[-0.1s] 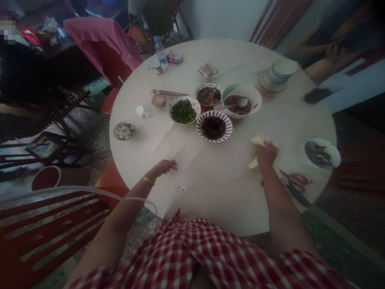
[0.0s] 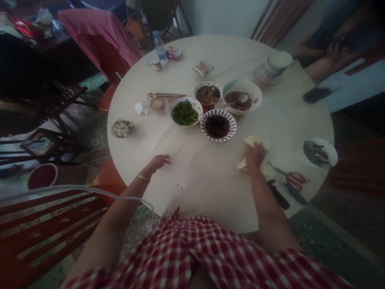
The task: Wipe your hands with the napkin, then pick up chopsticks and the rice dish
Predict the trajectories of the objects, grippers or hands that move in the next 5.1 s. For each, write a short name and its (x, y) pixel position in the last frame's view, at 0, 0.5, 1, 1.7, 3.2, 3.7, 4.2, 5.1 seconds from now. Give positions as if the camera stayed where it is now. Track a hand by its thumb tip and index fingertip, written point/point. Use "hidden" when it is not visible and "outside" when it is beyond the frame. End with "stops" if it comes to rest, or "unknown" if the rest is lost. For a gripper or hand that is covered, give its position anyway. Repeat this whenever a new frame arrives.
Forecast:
pale yellow napkin: (250, 156) (222, 157) (249, 160) (218, 162) (237, 169) (222, 164) (200, 137) (229, 153)
bunch of wooden chopsticks: (167, 95) (167, 95) (167, 95) (183, 140) (154, 153) (156, 145) (162, 153) (163, 155)
small brown cake: (157, 104) (157, 104) (157, 104) (157, 104) (260, 141) (254, 74) stops
left hand: (169, 156)/(169, 159) (170, 152)/(169, 154) (173, 156)/(173, 159) (176, 147)/(175, 141) (158, 155)/(157, 153) (159, 143)/(161, 146) (168, 154)/(169, 159) (167, 153)/(168, 156)
right hand: (250, 149)/(249, 143) (211, 143)/(208, 135) (245, 157)/(243, 150) (216, 152)/(211, 143) (247, 147)/(264, 134) (217, 161)/(215, 153) (196, 127)/(197, 119) (225, 141)/(227, 134)

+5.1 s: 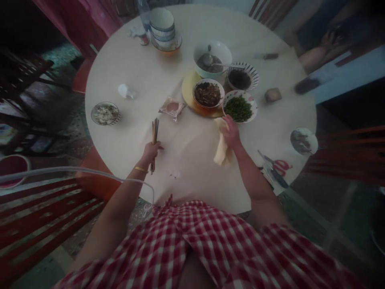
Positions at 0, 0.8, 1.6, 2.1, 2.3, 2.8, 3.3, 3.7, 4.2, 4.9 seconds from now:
pale yellow napkin: (223, 142) (220, 166) (190, 149) (215, 138) (217, 134) (169, 132) (205, 173) (215, 139) (249, 177) (230, 178)
bunch of wooden chopsticks: (154, 144) (156, 146) (146, 137) (154, 148) (143, 143) (139, 133) (144, 136) (149, 139) (164, 162) (189, 168)
clear snack packet: (172, 108) (172, 108) (197, 126) (251, 106) stops
left hand: (159, 142)/(159, 145) (161, 146)/(161, 150) (152, 134)/(154, 137) (159, 144)/(160, 148) (149, 141)/(151, 144) (143, 130)/(146, 133) unknown
right hand: (219, 130)/(221, 123) (224, 161)/(215, 153) (183, 136)/(179, 134) (217, 130)/(221, 121) (214, 126)/(215, 118) (158, 131)/(149, 128) (207, 170)/(197, 170) (212, 134)/(207, 126) (249, 174)/(249, 164) (232, 179)/(230, 168)

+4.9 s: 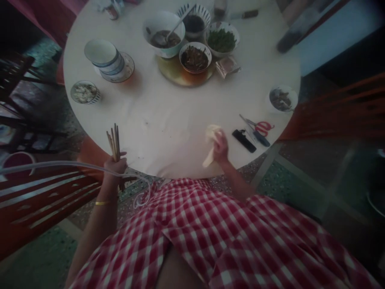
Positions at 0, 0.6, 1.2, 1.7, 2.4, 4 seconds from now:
pale yellow napkin: (212, 143) (231, 146) (221, 162) (213, 162) (190, 147) (129, 125)
bunch of wooden chopsticks: (170, 135) (191, 136) (212, 134) (174, 133) (71, 151) hidden
right hand: (213, 143)/(211, 133) (229, 144)/(225, 137) (222, 159)/(221, 151) (212, 163)/(210, 155) (189, 147)/(193, 139) (127, 124)/(122, 121)

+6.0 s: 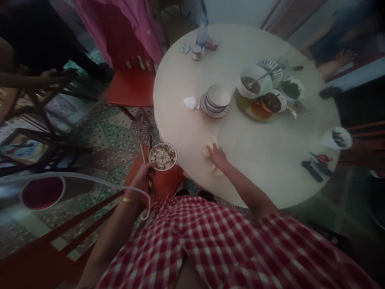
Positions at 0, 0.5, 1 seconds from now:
pale yellow napkin: (212, 156) (185, 135) (230, 171)
bunch of wooden chopsticks: (147, 161) (146, 165) (160, 165)
small rice dish: (162, 157) (163, 161) (177, 163)
left hand: (157, 166)/(151, 169) (155, 170)/(149, 173) (169, 171)/(165, 172)
right hand: (213, 154)/(207, 147) (183, 135)/(177, 133) (232, 173)/(223, 169)

